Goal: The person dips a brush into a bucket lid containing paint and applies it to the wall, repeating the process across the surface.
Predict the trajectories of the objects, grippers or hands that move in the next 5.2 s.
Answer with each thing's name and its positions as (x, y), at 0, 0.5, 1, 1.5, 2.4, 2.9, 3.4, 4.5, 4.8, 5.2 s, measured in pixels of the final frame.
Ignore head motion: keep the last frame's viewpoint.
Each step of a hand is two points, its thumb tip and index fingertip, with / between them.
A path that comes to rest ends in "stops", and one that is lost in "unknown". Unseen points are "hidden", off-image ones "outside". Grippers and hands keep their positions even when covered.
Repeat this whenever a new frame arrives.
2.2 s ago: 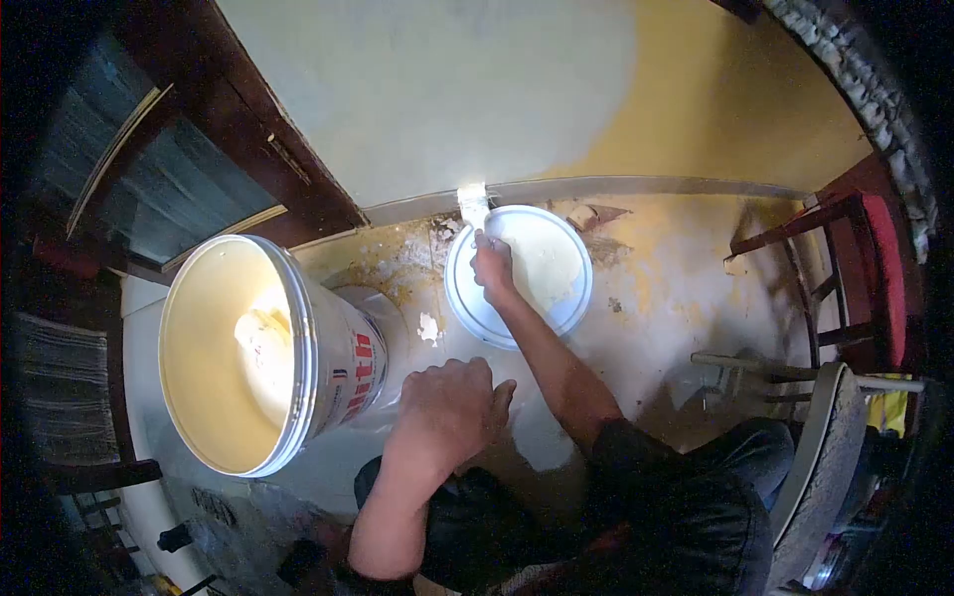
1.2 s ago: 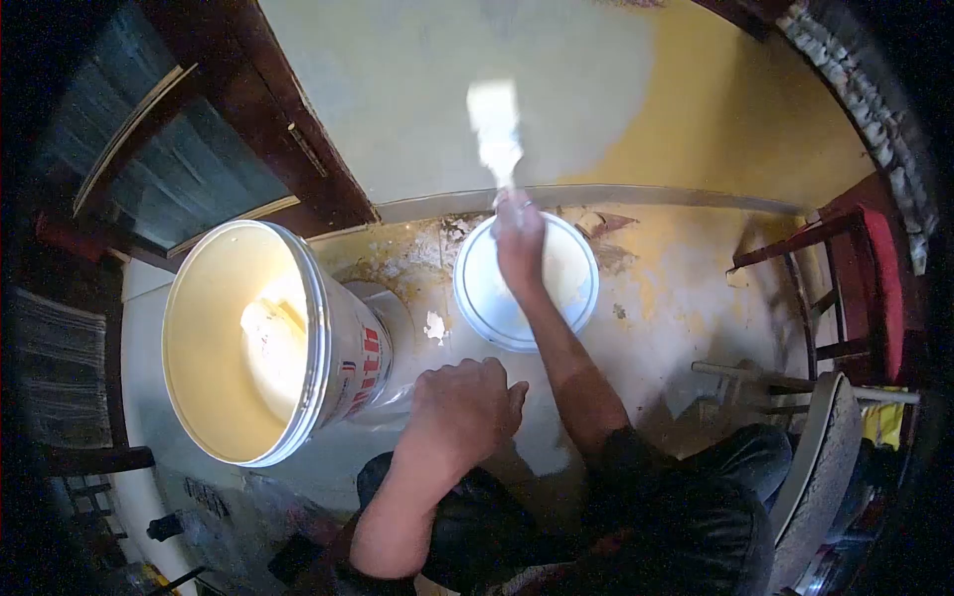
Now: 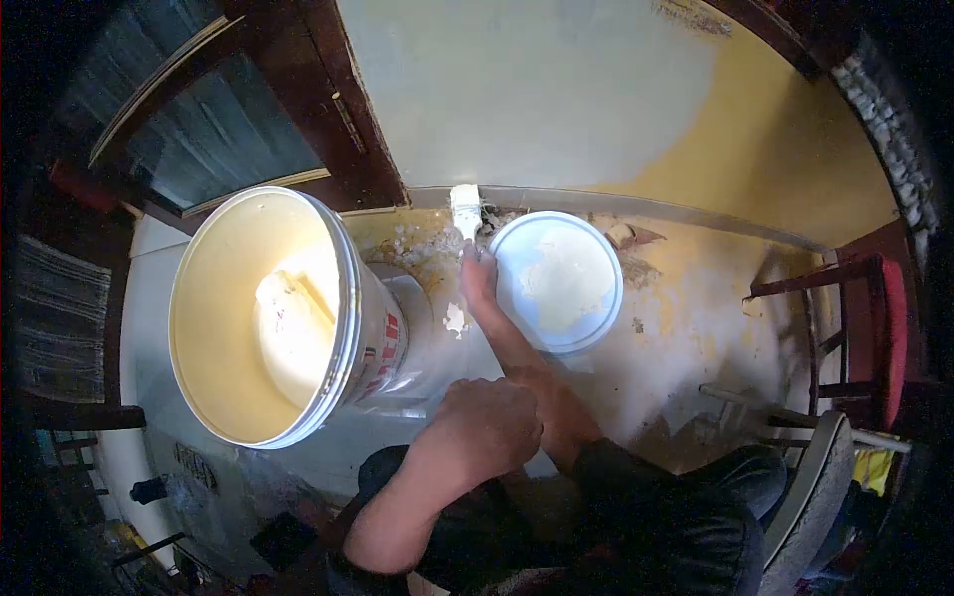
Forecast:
paint-covered paintbrush: (467, 213) (465, 196) (465, 195) (474, 229) (600, 199) (609, 180) (594, 214) (566, 284) (583, 310) (587, 301)
left hand: (537, 427)/(510, 421) (534, 422)/(507, 421) (539, 428)/(512, 418) (543, 425)/(513, 418) (575, 419)/(540, 408) (578, 413)/(543, 409) (575, 414)/(540, 409) (545, 391)/(506, 387) stops
right hand: (468, 241)/(464, 256) (470, 230)/(469, 244) (471, 218)/(468, 230) (474, 247)/(474, 256) (608, 238)/(601, 252) (608, 214)/(601, 230) (598, 234)/(590, 250) (588, 288)/(592, 302) (604, 304)/(610, 311) (613, 306)/(612, 312)

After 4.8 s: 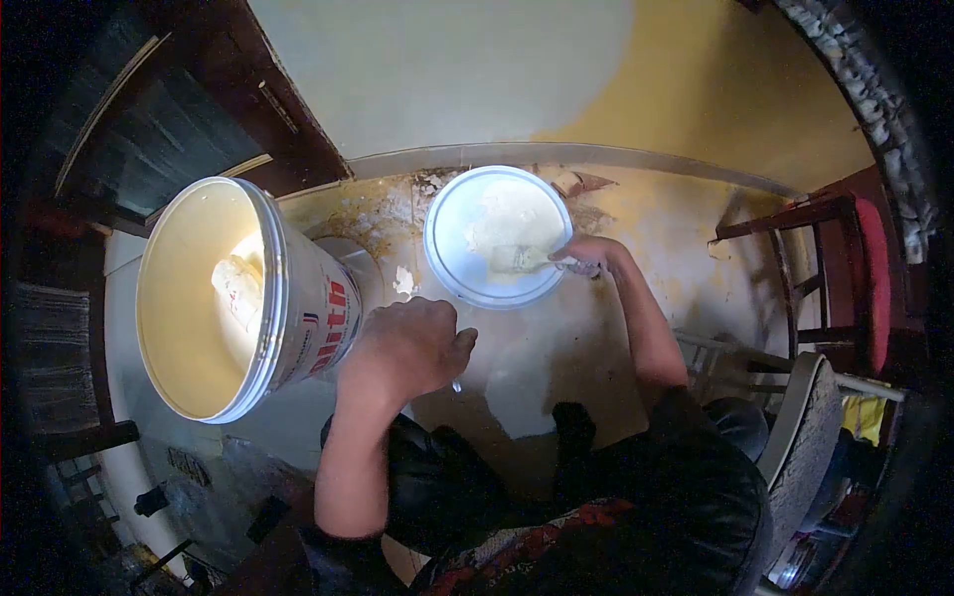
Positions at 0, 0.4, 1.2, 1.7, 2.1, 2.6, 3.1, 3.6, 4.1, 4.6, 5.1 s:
paint-covered paintbrush: (529, 259) (531, 250) (560, 162) (563, 177) (584, 113) (563, 166) (577, 127) (648, 63) (601, 116) (576, 180) (595, 114)
left hand: (471, 338)/(433, 337) (468, 335)/(434, 337) (482, 337)/(442, 337) (490, 334)/(454, 335) (488, 337)/(457, 330) (482, 342)/(461, 331) (500, 343)/(465, 336) (500, 336)/(460, 331) stops
right hand: (549, 251)/(558, 259) (558, 252)/(560, 258) (571, 200)/(563, 212) (566, 211)/(558, 217) (591, 145)/(579, 159) (567, 185)/(562, 204) (575, 170)/(572, 167) (638, 116)/(622, 128) (604, 146)/(595, 157) (578, 194)/(570, 204) (604, 145)/(594, 156)

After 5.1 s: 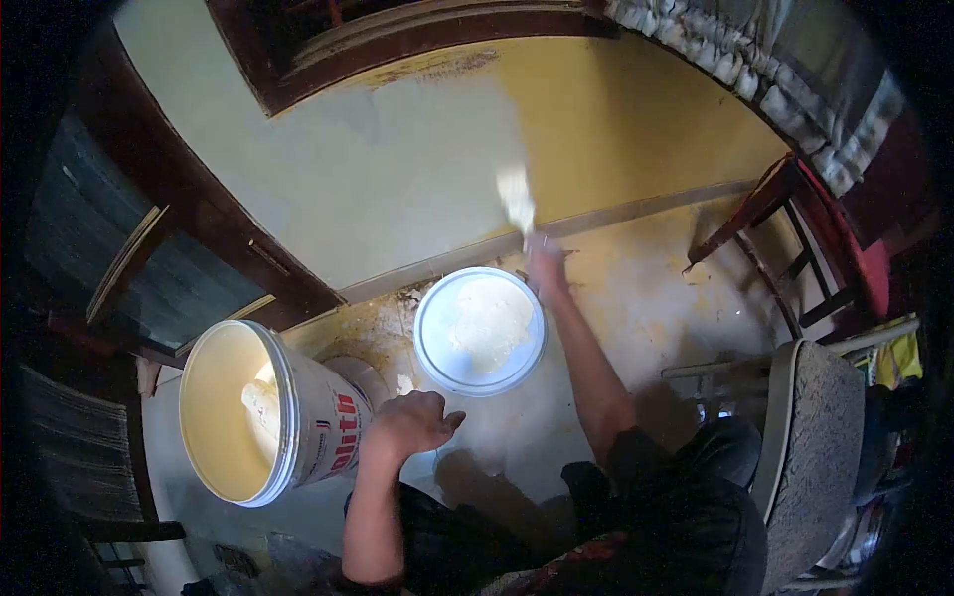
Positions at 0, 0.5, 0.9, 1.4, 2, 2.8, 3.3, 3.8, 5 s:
paint-covered paintbrush: (519, 203) (512, 173) (462, 256) (459, 228) (466, 269) (561, 243) (427, 291) (447, 271) (603, 241)
right hand: (533, 229)/(531, 240) (525, 223)/(518, 241) (475, 290)/(475, 305) (467, 258)/(466, 274) (473, 290)/(471, 304) (550, 266)/(544, 275) (455, 312)/(453, 316) (465, 305)/(468, 311) (571, 260)/(567, 266)

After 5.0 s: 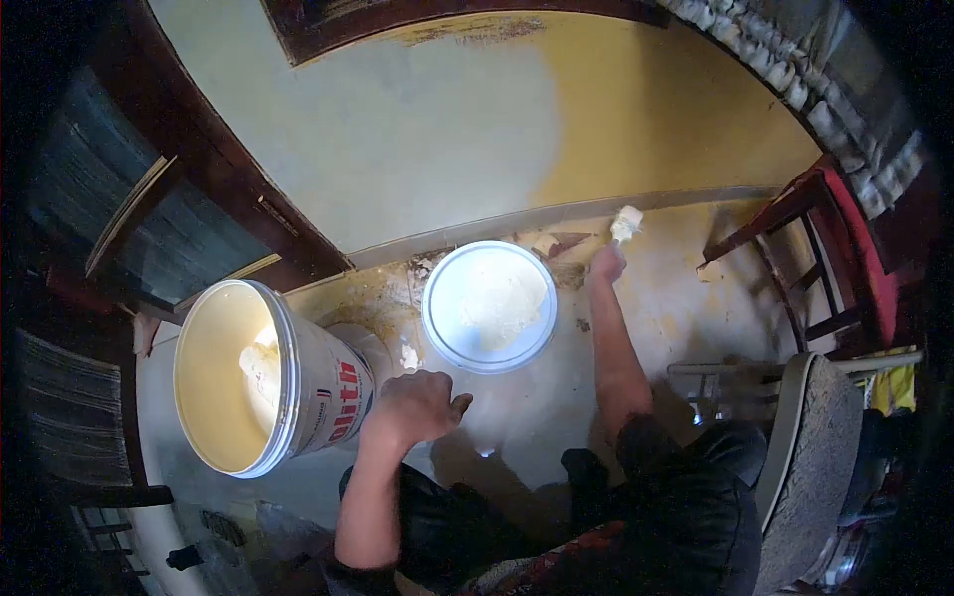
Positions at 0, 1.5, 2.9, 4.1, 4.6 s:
paint-covered paintbrush: (623, 228) (509, 228) (460, 237) (508, 298) (507, 277)
left hand: (468, 401)/(437, 402) (471, 398)/(438, 402) (450, 415)/(420, 417) (519, 424)/(486, 421) (538, 411)/(509, 411)
right hand: (589, 243)/(584, 249) (504, 268)/(509, 269) (460, 270)/(464, 274) (524, 301)/(535, 310) (525, 292)/(530, 306)

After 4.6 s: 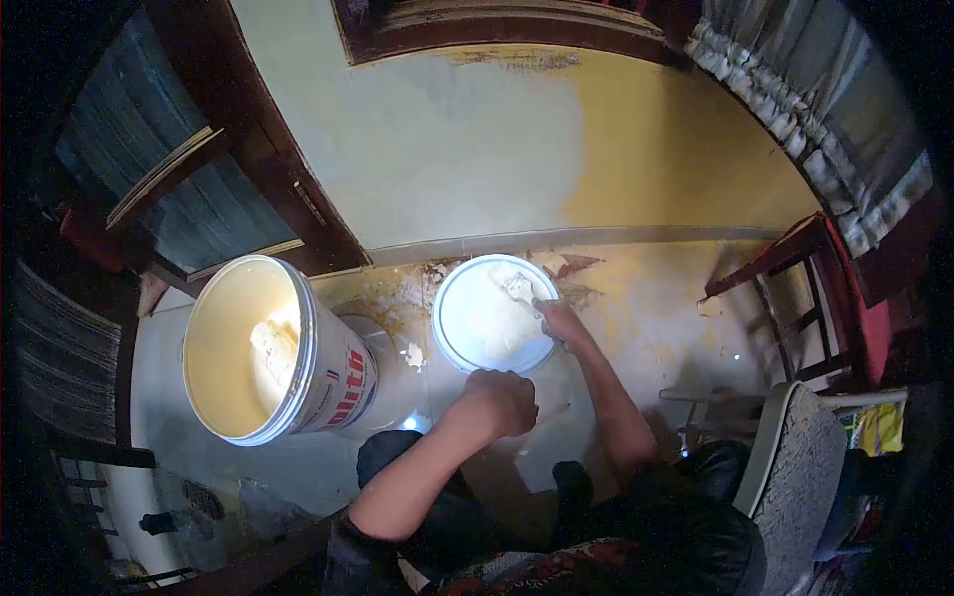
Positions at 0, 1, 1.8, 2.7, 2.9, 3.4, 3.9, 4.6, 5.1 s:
paint-covered paintbrush: (519, 289) (448, 30) (406, 157) (400, 157) (366, 94) (351, 82) (417, 177) (414, 138) (433, 240)
left hand: (537, 409)/(510, 408) (486, 399)/(468, 399) (477, 413)/(469, 408) (479, 429)/(462, 421) (483, 432)/(468, 422) (478, 499)/(488, 484) (504, 488)/(488, 468) (511, 492)/(488, 470) (508, 478)/(485, 460)
right hand: (533, 304)/(537, 319) (452, 102)/(446, 131) (417, 194)/(421, 205) (400, 185)/(399, 204) (378, 156)/(381, 174) (361, 136)/(357, 161) (421, 200)/(417, 216) (416, 178)/(416, 191) (429, 253)/(431, 266)

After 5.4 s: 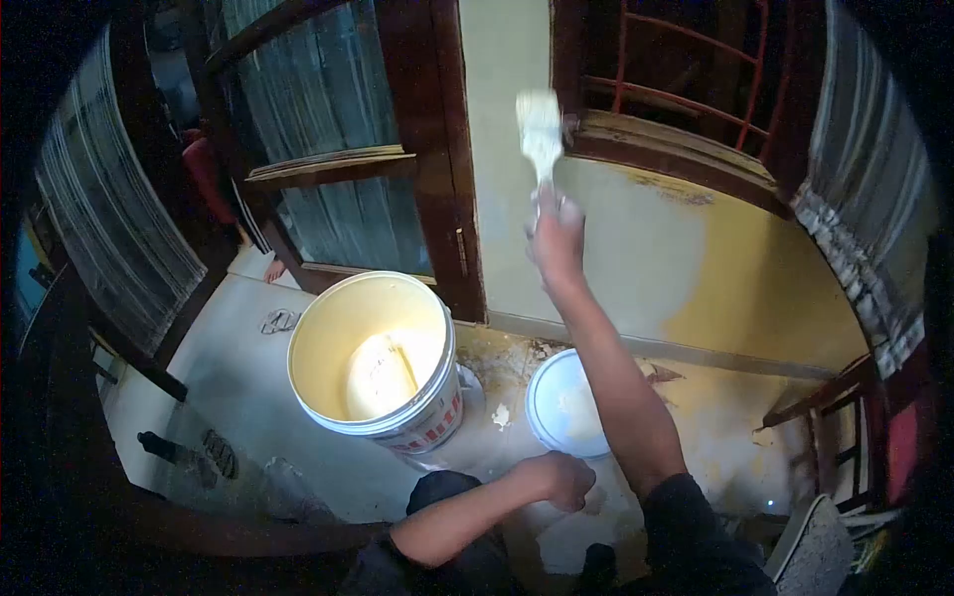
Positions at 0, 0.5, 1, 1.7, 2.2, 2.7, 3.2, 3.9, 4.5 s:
paint-covered paintbrush: (541, 137) (498, 305) (495, 231) (579, 274) (673, 147) (565, 236) (576, 364) (622, 398) (611, 414)
left hand: (581, 505)/(567, 491) (548, 554)/(545, 538) (531, 547)/(533, 535) (553, 547)/(546, 528) (594, 531)/(587, 517) (599, 547)/(586, 528) (578, 544)/(578, 525) (591, 517)/(577, 507) (593, 548)/(588, 544)
right hand: (540, 197)/(533, 221) (495, 310)/(490, 321) (492, 266)/(496, 277) (566, 312)/(572, 316) (662, 218)/(641, 231) (557, 261)/(552, 268) (572, 382)/(575, 380) (639, 398)/(646, 402) (624, 413)/(636, 419)

